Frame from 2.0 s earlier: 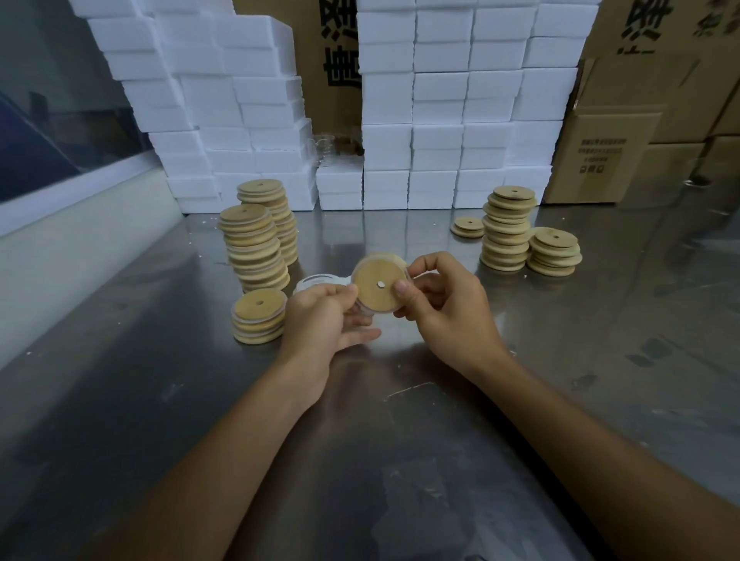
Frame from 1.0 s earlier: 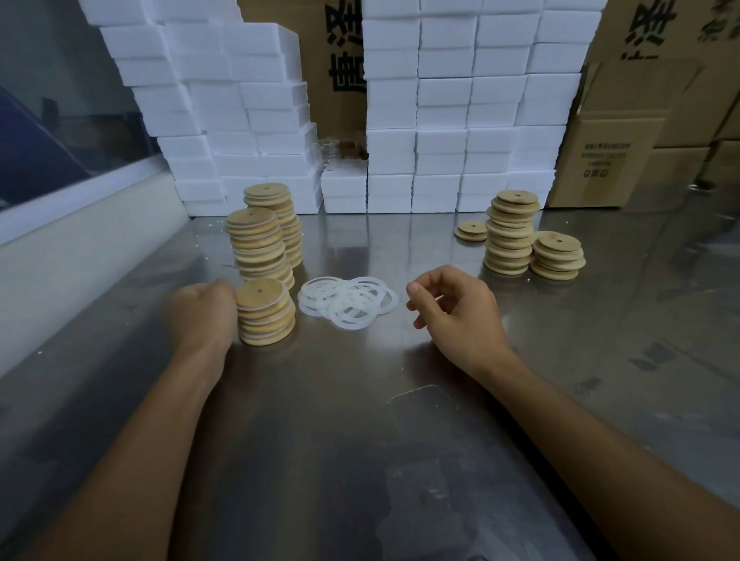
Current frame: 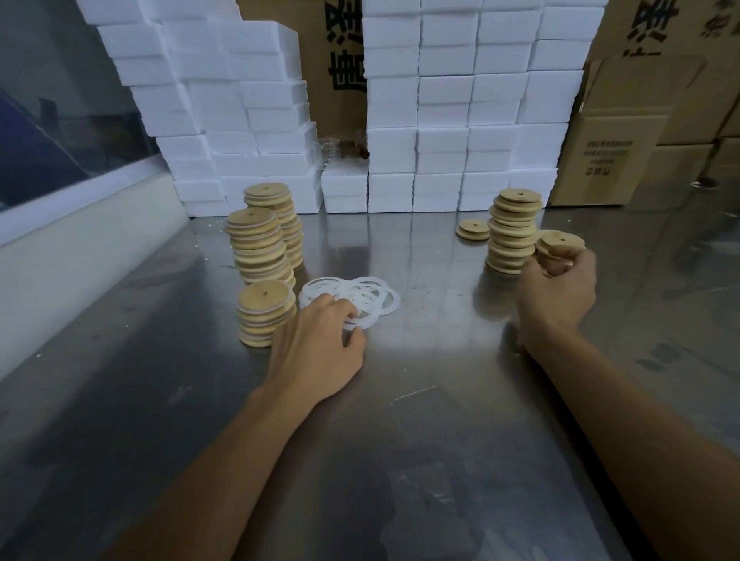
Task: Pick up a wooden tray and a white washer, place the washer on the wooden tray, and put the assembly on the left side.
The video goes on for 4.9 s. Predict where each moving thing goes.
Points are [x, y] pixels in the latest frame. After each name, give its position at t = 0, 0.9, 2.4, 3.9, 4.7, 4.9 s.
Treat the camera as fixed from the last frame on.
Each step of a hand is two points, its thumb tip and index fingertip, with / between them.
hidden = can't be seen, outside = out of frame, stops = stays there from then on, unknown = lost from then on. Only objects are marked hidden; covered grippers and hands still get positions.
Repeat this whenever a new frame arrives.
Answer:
round wooden tray with center hole: [561, 241] [556, 241] [419, 280] [385, 314] stops
white ring washer: [360, 312] [359, 311] [375, 320] [384, 315] stops
left hand: [357, 319]/[357, 301] [355, 321]/[355, 319] [348, 286]/[357, 296] [367, 290]/[369, 298] [360, 297]/[357, 301] [356, 298]/[358, 301]
right hand: [536, 259]/[551, 248] [548, 261]/[566, 243] [426, 268]/[415, 277] [400, 292]/[400, 294] [401, 298]/[406, 301] [401, 301]/[404, 304]

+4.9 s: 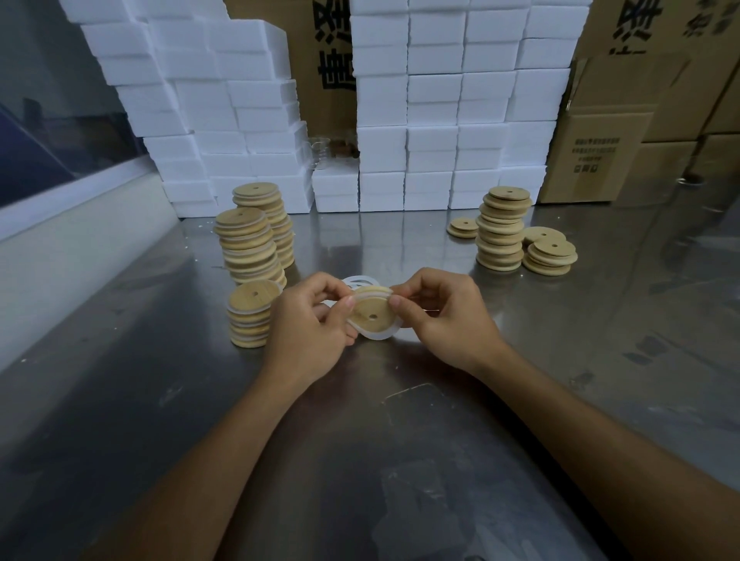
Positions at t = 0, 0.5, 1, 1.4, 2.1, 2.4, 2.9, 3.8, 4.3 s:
round wooden tray with center hole: [372, 311] [371, 310] [371, 310] [362, 318] [375, 319] [371, 311] [363, 325] [372, 319] [374, 317]
white ring washer: [373, 316] [372, 315] [374, 318] [373, 331] [378, 319] [375, 314] [372, 333] [378, 326] [379, 321]
left hand: [347, 297]/[349, 299] [344, 301]/[347, 303] [360, 315]/[355, 294] [384, 316]/[348, 335] [380, 297]/[388, 320] [379, 290]/[381, 321] [377, 317]/[365, 340] [386, 304]/[376, 326] [382, 299]/[377, 309]
right hand: [392, 299]/[395, 302] [391, 301]/[393, 300] [390, 300]/[389, 298] [382, 306]/[375, 305] [392, 290]/[392, 301] [389, 287]/[388, 298] [372, 302]/[371, 306] [390, 289]/[384, 303] [392, 289]/[388, 304]

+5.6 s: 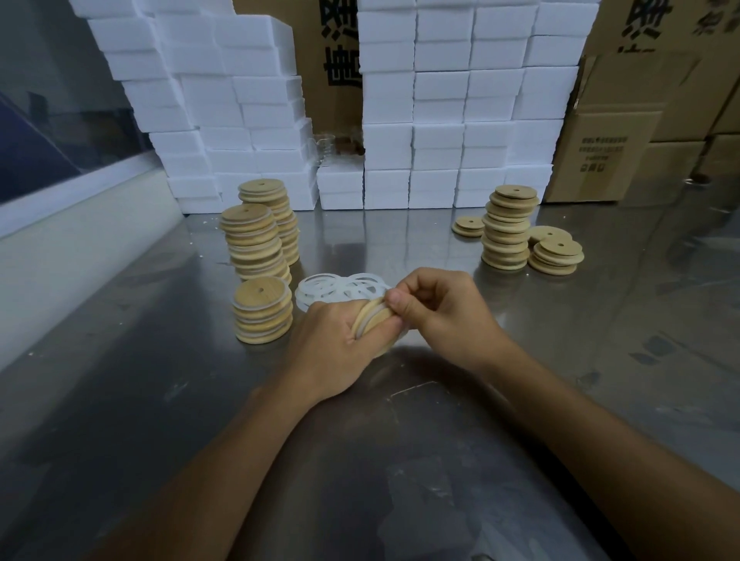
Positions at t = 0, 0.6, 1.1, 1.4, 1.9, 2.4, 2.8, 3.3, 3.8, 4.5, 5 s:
round wooden tray with center hole: [373, 320] [375, 319] [377, 313] [369, 305] [390, 293] [371, 284] [378, 271] [389, 288] [334, 256] [257, 280] [254, 284]
white ring washer: [375, 323] [377, 319] [378, 310] [371, 305] [390, 290] [371, 282] [378, 271] [389, 286] [334, 257] [259, 284] [254, 289]
left hand: [399, 313]/[392, 315] [394, 308]/[394, 309] [394, 294]/[396, 312] [382, 284]/[388, 299] [372, 281]/[373, 269] [338, 274]/[342, 274] [352, 288]/[358, 291] [358, 283]/[359, 290] [298, 267]/[304, 270] [220, 278]/[219, 291] [375, 314]/[370, 313]
right hand: [388, 293]/[390, 304] [395, 290]/[391, 304] [396, 279]/[395, 299] [394, 285]/[384, 303] [404, 267]/[410, 278] [393, 276]/[400, 282] [390, 279]/[407, 269] [409, 276]/[404, 267] [391, 283]/[397, 287] [406, 279]/[410, 289] [494, 256]/[499, 253]

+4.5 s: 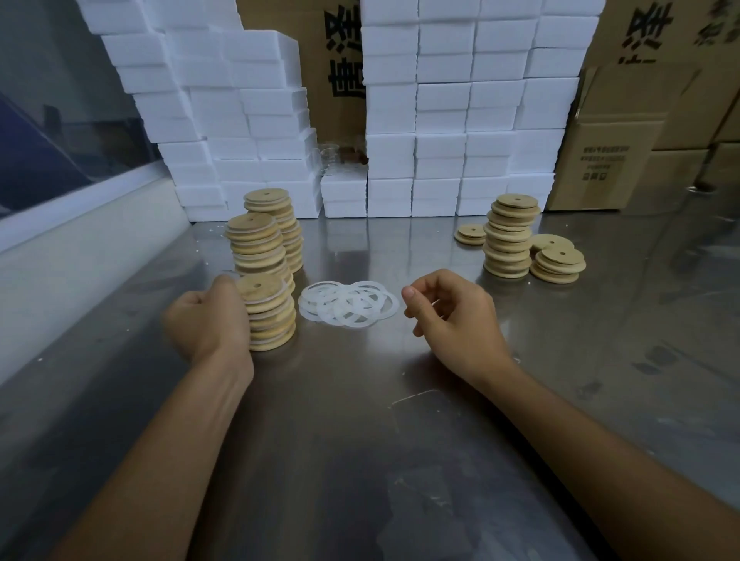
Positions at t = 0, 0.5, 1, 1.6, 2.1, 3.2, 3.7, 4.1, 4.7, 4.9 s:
round wooden tray with center hole: [561, 257] [561, 257] [550, 255] [565, 248] [517, 263] [395, 320] [385, 314] stops
white ring washer: hidden hidden hidden [353, 304] [360, 308] [390, 318] [384, 314] [382, 317] stops
left hand: [225, 286]/[223, 299] [377, 322]/[371, 321] [363, 316]/[357, 312] [350, 298]/[349, 310] [345, 298]/[353, 300] [373, 303]/[367, 307] [361, 295]/[368, 293] [357, 297]/[364, 299] [357, 307]/[365, 305] [351, 311]/[362, 311]
right hand: [407, 287]/[411, 297] [495, 265]/[500, 262] [533, 272]/[565, 244] [563, 257]/[573, 252] [511, 268]/[515, 259] [395, 287]/[394, 296] [395, 295]/[396, 298] [396, 297]/[398, 301] [399, 302]/[402, 303] [399, 303]/[400, 304]

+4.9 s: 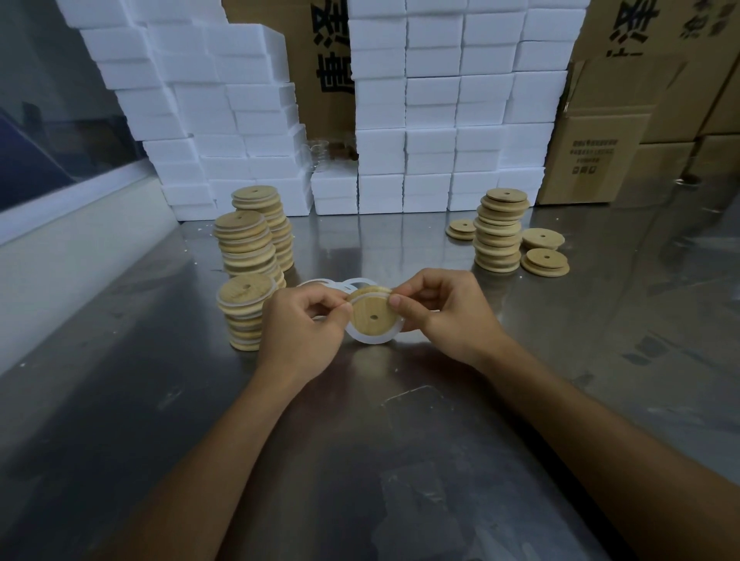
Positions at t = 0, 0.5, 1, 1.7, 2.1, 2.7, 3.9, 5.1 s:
round wooden tray with center hole: [372, 312] [371, 309] [360, 319] [367, 317] [363, 310] [360, 305] [369, 317] [369, 320]
left hand: [343, 309]/[353, 308] [355, 316]/[352, 310] [384, 324]/[352, 327] [360, 279]/[353, 332] [349, 269]/[347, 321] [344, 264]/[348, 321] [389, 309]/[388, 304] [398, 315]/[388, 318]
right hand: [391, 300]/[392, 300] [390, 303]/[388, 300] [379, 312]/[373, 311] [382, 290]/[384, 303] [376, 284]/[373, 300] [376, 282]/[372, 300] [387, 287]/[381, 302] [382, 290]/[384, 298]

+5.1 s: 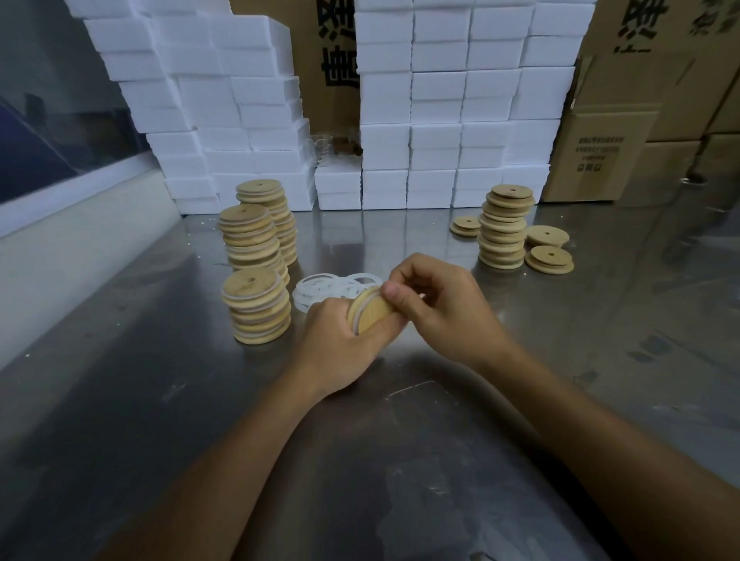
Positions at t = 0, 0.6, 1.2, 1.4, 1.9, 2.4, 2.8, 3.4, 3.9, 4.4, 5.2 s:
round wooden tray with center hole: [373, 315] [365, 303] [370, 283] [366, 275] [374, 285] [379, 287] [382, 294] [392, 280] [389, 275] [380, 279] [255, 260]
white ring washer: [376, 316] [367, 303] [370, 283] [366, 274] [374, 283] [379, 285] [382, 292] [390, 280] [389, 275] [379, 279] [255, 263]
left hand: [403, 309]/[392, 313] [389, 290]/[385, 306] [367, 283]/[365, 287] [366, 278]/[370, 281] [372, 287]/[359, 274] [366, 281]/[364, 260] [349, 282]/[357, 283] [369, 294]/[369, 300] [362, 298]/[367, 303] [346, 287]/[351, 289] [219, 259]/[208, 263]
right hand: [387, 284]/[389, 293] [393, 285]/[389, 297] [394, 274]/[399, 279] [380, 283]/[394, 275] [390, 278]/[398, 274] [386, 288]/[387, 270] [386, 282]/[384, 261] [409, 266]/[396, 245] [399, 276]/[402, 269] [391, 279]/[395, 271] [414, 277]/[410, 285]

